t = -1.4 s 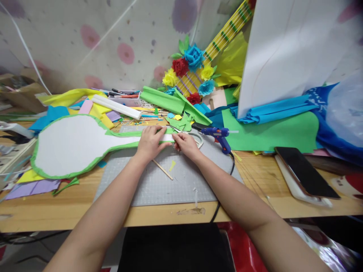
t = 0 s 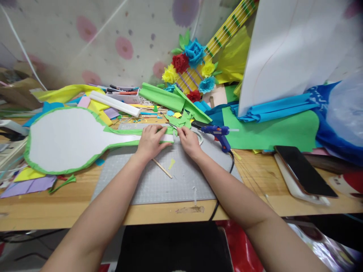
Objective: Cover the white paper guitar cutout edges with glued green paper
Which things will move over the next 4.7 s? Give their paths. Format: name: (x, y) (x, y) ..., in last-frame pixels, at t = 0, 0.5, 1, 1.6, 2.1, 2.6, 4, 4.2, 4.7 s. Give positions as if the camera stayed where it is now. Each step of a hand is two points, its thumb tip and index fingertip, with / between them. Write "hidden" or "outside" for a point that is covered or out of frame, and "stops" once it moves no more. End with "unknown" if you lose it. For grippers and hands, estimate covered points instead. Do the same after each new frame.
white guitar cutout with green paper covering: (73, 140) (79, 137) (80, 140) (76, 145) (64, 155) (61, 161) (58, 162) (53, 165) (52, 167)
white-handled scissors: (197, 137) (197, 137) (197, 137) (184, 135) (186, 127) (173, 129) (177, 130) (182, 128) (175, 132)
left hand: (170, 143)/(168, 129) (173, 146)/(172, 131) (172, 145)/(172, 134) (169, 146)/(171, 137) (165, 136)/(165, 127) (165, 134)/(163, 125) (165, 134)/(163, 126) (162, 132)/(160, 123) (159, 128)/(158, 119)
right hand: (176, 129)/(176, 136) (176, 127)/(176, 134) (174, 131)/(174, 135) (190, 141)/(193, 136) (185, 139)/(189, 134) (168, 144)/(179, 139) (173, 140)/(180, 140) (175, 138)/(183, 139) (169, 143)/(179, 141)

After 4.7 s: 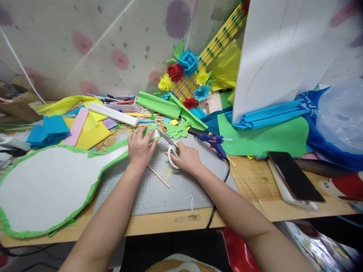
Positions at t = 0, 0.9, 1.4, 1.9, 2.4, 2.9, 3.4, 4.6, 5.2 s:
white guitar cutout with green paper covering: (56, 186) (45, 190) (48, 193) (51, 191) (51, 191) (56, 159) (80, 126) (100, 132) (104, 136)
white-handled scissors: (171, 146) (179, 138) (176, 140) (175, 142) (176, 141) (186, 141) (191, 148) stops
left hand: (157, 139)/(155, 130) (161, 132)/(159, 128) (161, 130)/(159, 128) (162, 133)/(162, 130) (162, 133)/(161, 130) (165, 141)/(166, 133) (169, 146)/(175, 140) (168, 160)/(175, 151) (159, 158)/(160, 141)
right hand: (166, 153)/(176, 149) (174, 145)/(181, 144) (171, 149)/(179, 145) (168, 149)/(177, 143) (169, 148)/(176, 147) (183, 146)/(188, 145) (175, 140)/(174, 151) (174, 152)/(174, 150) (177, 149)/(177, 149)

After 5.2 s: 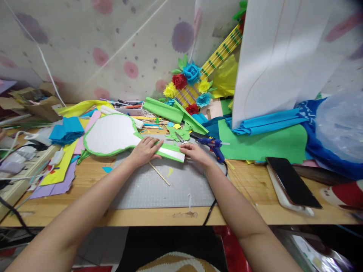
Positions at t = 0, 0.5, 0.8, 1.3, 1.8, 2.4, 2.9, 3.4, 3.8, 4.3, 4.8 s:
white guitar cutout with green paper covering: (115, 135) (98, 138) (77, 151) (99, 166) (122, 173) (127, 171) (128, 174) (146, 168) (148, 165) (165, 166) (165, 163)
thin wooden stick: (158, 172) (158, 172) (158, 172) (177, 145) (178, 147) (179, 154) (179, 153) hidden hidden hidden hidden
left hand: (162, 157)/(164, 142) (152, 147)/(150, 130) (149, 138)/(140, 124) (156, 135)/(144, 123) (155, 129)/(149, 126) (138, 145)/(133, 140) (140, 146)/(134, 143) (140, 139)/(138, 141) (140, 139)/(136, 139) (138, 142)/(134, 146) (113, 141)/(108, 139)
right hand: (178, 150)/(178, 150) (185, 139)/(184, 144) (165, 163)/(171, 163) (180, 157)/(181, 156) (180, 153)/(182, 155) (180, 150)/(182, 154) (152, 164)/(154, 157) (163, 142)/(159, 140) (166, 143)/(165, 142) (176, 141)/(174, 138) (172, 140)/(174, 138)

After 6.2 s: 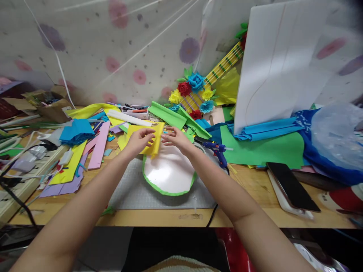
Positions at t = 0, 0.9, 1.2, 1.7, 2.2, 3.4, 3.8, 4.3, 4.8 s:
white guitar cutout with green paper covering: (168, 167) (168, 167) (168, 167) (168, 167) (168, 167) (169, 157) (173, 151) (174, 150) (122, 161)
large yellow paper sheet: (145, 139) (157, 133) (161, 134) (159, 134) (172, 116) (172, 120) stops
green paper sheet: (262, 150) (262, 150) (262, 150) (262, 150) (262, 150) (270, 150) (266, 149) (245, 142) (236, 136)
right hand: (161, 133)/(164, 128) (180, 133)/(182, 130) (181, 135)/(186, 127) (182, 134)/(179, 134) (188, 116)/(185, 111) (218, 144)/(216, 143) (223, 142)/(222, 140) (216, 121)/(217, 119) (196, 112)/(196, 110)

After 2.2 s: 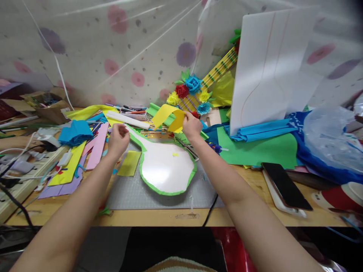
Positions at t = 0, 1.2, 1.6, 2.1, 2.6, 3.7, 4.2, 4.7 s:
white guitar cutout with green paper covering: (166, 164) (166, 157) (171, 151) (171, 150) (120, 161) stops
green paper sheet: (258, 150) (264, 150) (260, 150) (240, 143) (231, 136) (160, 168) (162, 162) (167, 158)
left hand: (129, 134)/(128, 127) (135, 156)/(138, 145) (146, 157)/(145, 143) (146, 157)/(149, 142) (197, 132)/(189, 123) (138, 149)/(131, 136) unknown
right hand: (185, 117)/(182, 113) (214, 145)/(212, 144) (220, 143)/(219, 141) (213, 122)/(213, 121) (193, 113)/(193, 111) (167, 157)/(167, 144) (178, 139)/(173, 131) (173, 144)/(173, 135)

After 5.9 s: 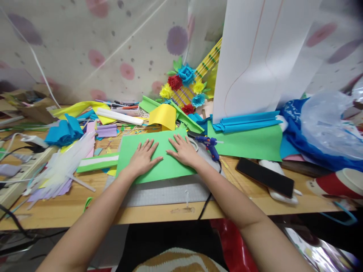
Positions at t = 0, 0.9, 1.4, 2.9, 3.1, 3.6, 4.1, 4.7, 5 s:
white guitar cutout with green paper covering: (108, 161) (180, 166) (182, 164) (145, 131) (149, 126) (155, 151) (161, 149) (161, 153) (160, 158)
green paper sheet: (157, 156) (149, 154) (146, 157) (159, 93) (116, 161) (142, 187) (147, 194) (147, 195) (135, 194)
right hand: (166, 151)/(169, 139) (165, 142)/(172, 133) (163, 136)/(162, 130) unknown

